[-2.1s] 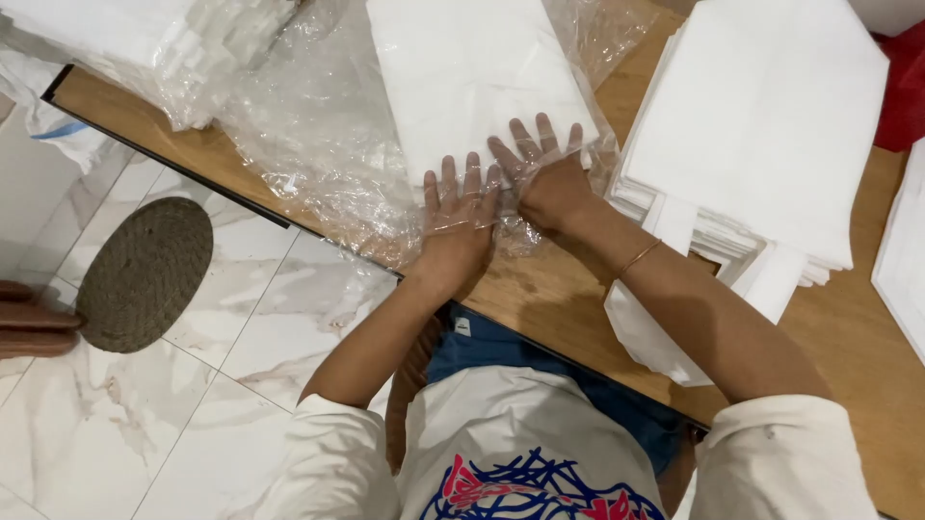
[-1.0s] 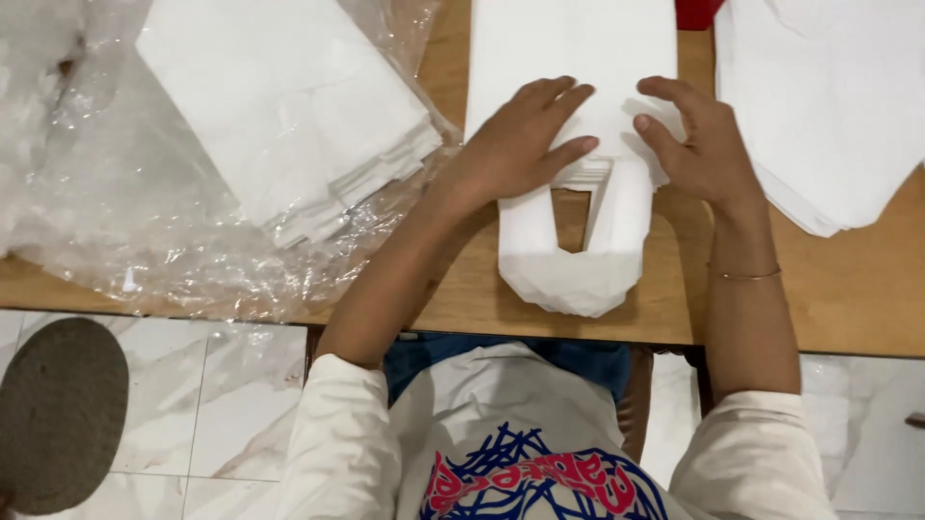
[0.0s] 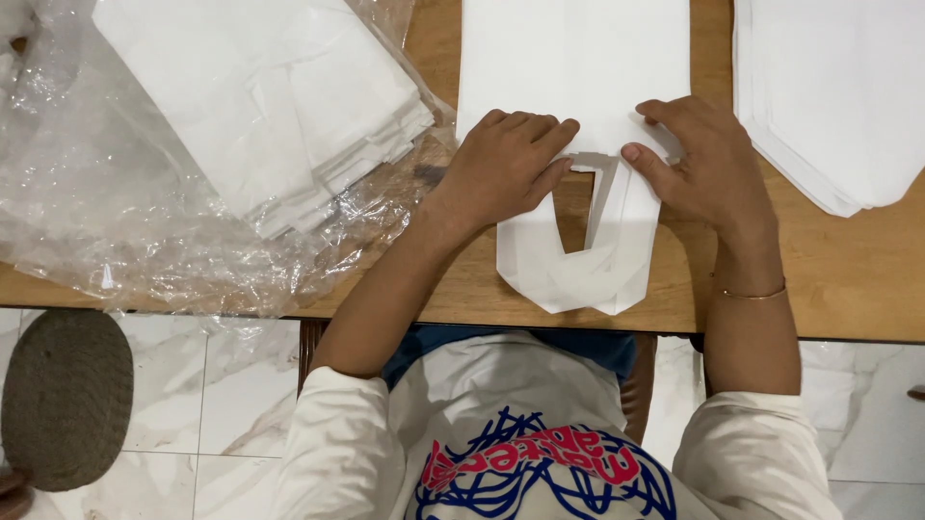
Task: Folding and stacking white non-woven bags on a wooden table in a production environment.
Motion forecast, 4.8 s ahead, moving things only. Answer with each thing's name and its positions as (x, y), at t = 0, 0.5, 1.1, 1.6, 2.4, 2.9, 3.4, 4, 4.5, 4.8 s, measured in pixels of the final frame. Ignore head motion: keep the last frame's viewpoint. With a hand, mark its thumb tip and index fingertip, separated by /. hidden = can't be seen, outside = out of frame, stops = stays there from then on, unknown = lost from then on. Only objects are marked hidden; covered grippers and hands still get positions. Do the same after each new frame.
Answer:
white non-woven bag bundle: (574, 55) (574, 56) (574, 61) (583, 43) (648, 23) outside (678, 7) outside (589, 31) (618, 36)
left hand: (569, 159)/(569, 131) (571, 162)/(568, 133) (570, 169)/(577, 138) (488, 179)/(530, 140) outside outside outside (702, 130)/outside (577, 120)/(731, 8) (598, 183)/(706, 110)
right hand: (626, 150)/(640, 109) (609, 170)/(631, 119) (610, 169)/(637, 128) (644, 148)/(644, 129) (778, 51)/outside outside outside/(878, 9) outside outside outside

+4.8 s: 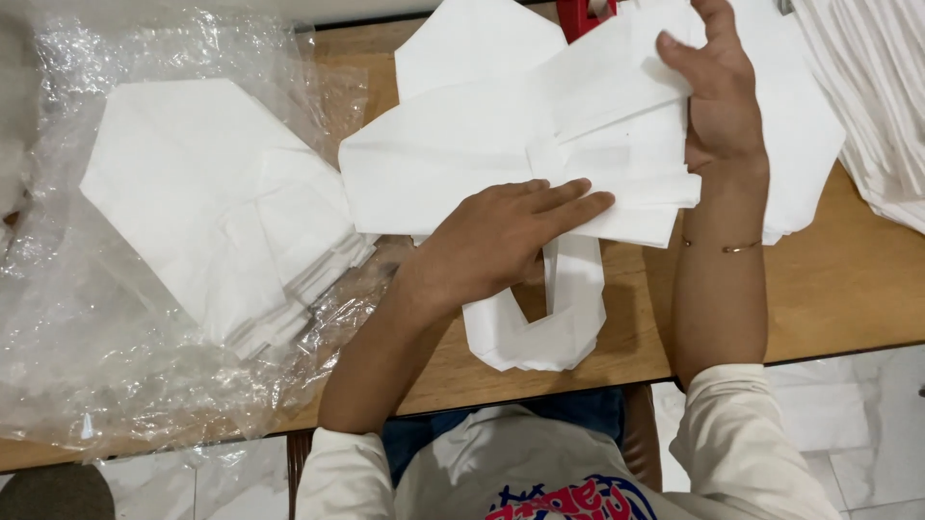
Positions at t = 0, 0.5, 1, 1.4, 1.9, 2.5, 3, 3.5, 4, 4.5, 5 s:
white non-woven bag bundle: (528, 144) (524, 151) (542, 163) (614, 146) (525, 140) (509, 161) (468, 174) (491, 326) (367, 333) (299, 255) (244, 263)
clear plastic packaging sleeve: (238, 228) (238, 228) (238, 228) (238, 228) (238, 228) (238, 228) (238, 228) (238, 228) (220, 237) (223, 253) (223, 253)
left hand: (536, 266)/(605, 198) (559, 181)/(552, 102) (541, 169)/(523, 141) (455, 136)/(426, 122) (381, 131)/(426, 150) (380, 159)/(427, 144) (351, 205)/(374, 169) (186, 252)/(206, 230) (263, 281)/(260, 269) (413, 377)/(379, 370) (348, 381)/(318, 354)
right hand: (666, 34)/outside (672, 231)/(618, 116) (645, 170)/(648, 132) (762, 128)/(790, 102) (648, 128)/(674, 113) (614, 157)/(572, 156) (528, 193)/(507, 144) (566, 341)/(523, 271) (392, 334)/(320, 283) (226, 269)/(261, 190) (330, 341)/(320, 280)

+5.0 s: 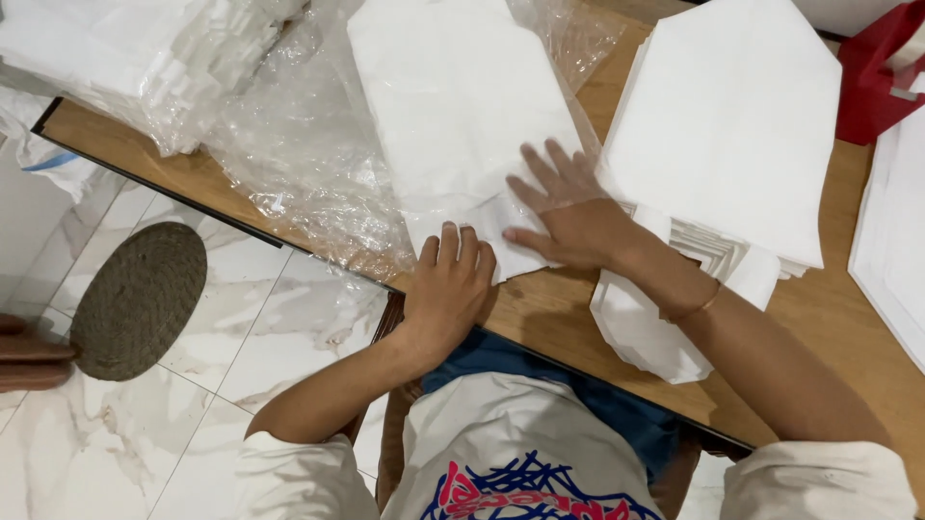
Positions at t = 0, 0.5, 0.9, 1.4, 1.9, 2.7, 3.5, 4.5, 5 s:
white non-woven bag bundle: (465, 137) (459, 94) (453, 87) (459, 92) stops
white non-woven bag bundle: (726, 123) (726, 123) (726, 123) (726, 123) (726, 123) (726, 123) (726, 123) (729, 150) (778, 160)
clear plastic packaging sleeve: (470, 116) (470, 116) (470, 116) (469, 121) (470, 135) (451, 134) (484, 108) stops
left hand: (483, 279)/(478, 242) (463, 238)/(464, 189) (480, 244)/(479, 197) (484, 188)/(499, 179) (464, 193)/(465, 206) (316, 183)/(331, 184) (727, 227)/(756, 193) (629, 215)/(664, 184) (748, 108)/(759, 97)
right hand: (503, 235)/(511, 185) (488, 196)/(498, 159) (496, 219)/(489, 190) (576, 157)/(580, 137) (604, 182)/(606, 178) (582, 165)/(582, 159) (821, 223)/(838, 202) (778, 283)/(795, 243) outside

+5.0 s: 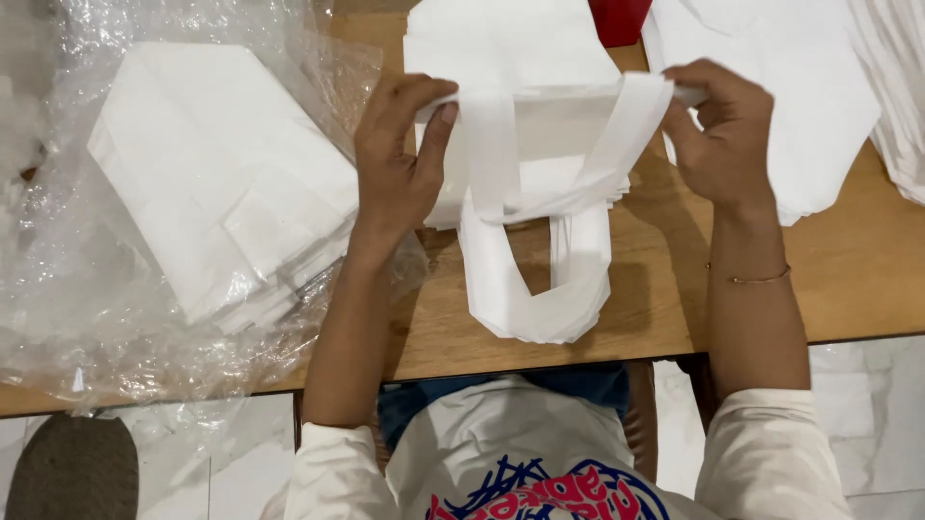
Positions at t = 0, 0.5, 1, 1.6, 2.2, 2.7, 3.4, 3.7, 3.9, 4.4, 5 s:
white non-woven bag bundle: (549, 108) (563, 117) (569, 85) (568, 55) (524, 71) (528, 85) (512, 124) (565, 126) (639, 115) (591, 64) (546, 121)
left hand: (448, 104)/(454, 89) (415, 62)/(414, 41) (470, 122)/(413, 52) (520, 101)/(424, 32) (501, 122)/(574, 85) (507, 162)/(564, 128) (525, 103)/(535, 97) (547, 110)/(540, 93) (497, 98)/(481, 85) (385, 90)/(437, 83) (398, 100)/(448, 94)
right hand: (658, 94)/(659, 84) (650, 136)/(666, 43) (679, 53)/(701, 56) (647, 75)/(670, 62) (740, 29)/outside (648, 12)/outside (581, 192)/(571, 107) (641, 111)/(635, 96) (817, 84)/(823, 94) unknown

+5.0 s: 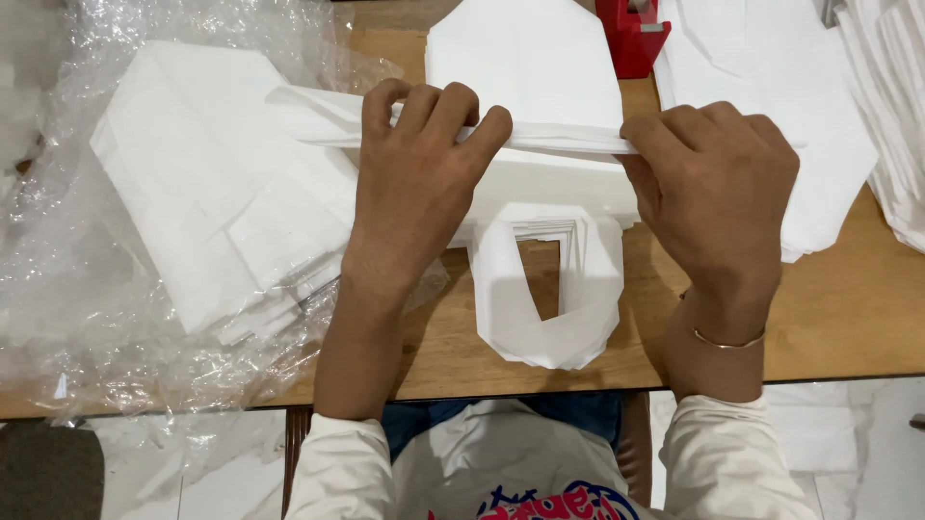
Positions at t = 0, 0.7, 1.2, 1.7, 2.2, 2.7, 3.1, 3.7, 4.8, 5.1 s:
white non-woven bag bundle: (564, 152) (537, 157) (438, 270) (419, 399) (277, 254) (271, 250) (246, 243) (237, 209) (243, 192) (243, 192)
clear plastic packaging sleeve: (249, 202) (249, 202) (249, 202) (254, 212) (243, 214) (262, 218) stops
left hand: (429, 126)/(481, 124) (398, 116)/(449, 110) (265, 315)/(278, 300) (200, 237)/(230, 239) (276, 291)/(268, 290) (381, 391)/(363, 331) (310, 356)/(304, 316) (315, 304)/(278, 263) (397, 365)/(363, 292) (541, 307)/(541, 234)
right hand: (625, 127)/(646, 142) (572, 173)/(538, 107) (500, 302)/(473, 218) (472, 408)/(419, 341) (233, 295)/(225, 199) (328, 261)/(340, 181) (362, 366)/(329, 304) (317, 293)/(290, 263) (374, 321)/(351, 304) (548, 212)/(541, 182)

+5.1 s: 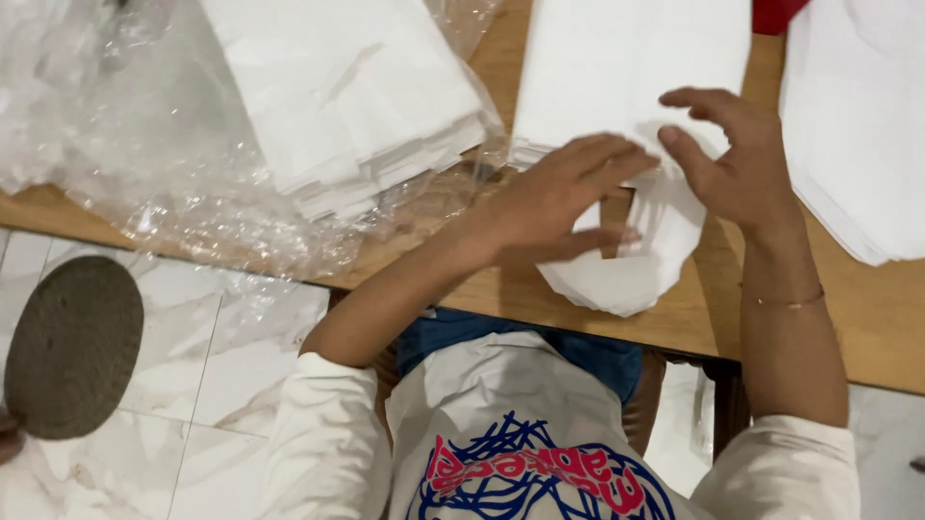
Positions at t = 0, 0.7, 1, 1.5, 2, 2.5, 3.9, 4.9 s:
white non-woven bag bundle: (633, 61) (659, 71) (661, 69) (742, 43) (787, 17) (775, 17) (810, 50) (721, 59)
left hand: (630, 229)/(649, 156) (577, 182)/(594, 134) (553, 153)/(582, 140) outside (691, 14)/outside outside (671, 187)/(783, 126) (759, 67)/(752, 59)
right hand: (657, 137)/(657, 104) (707, 150)/(704, 122) (709, 154)/(704, 127) (812, 94)/(864, 18) (884, 22)/(920, 25) (859, 37)/(894, 32) outside (779, 157)/(799, 77)

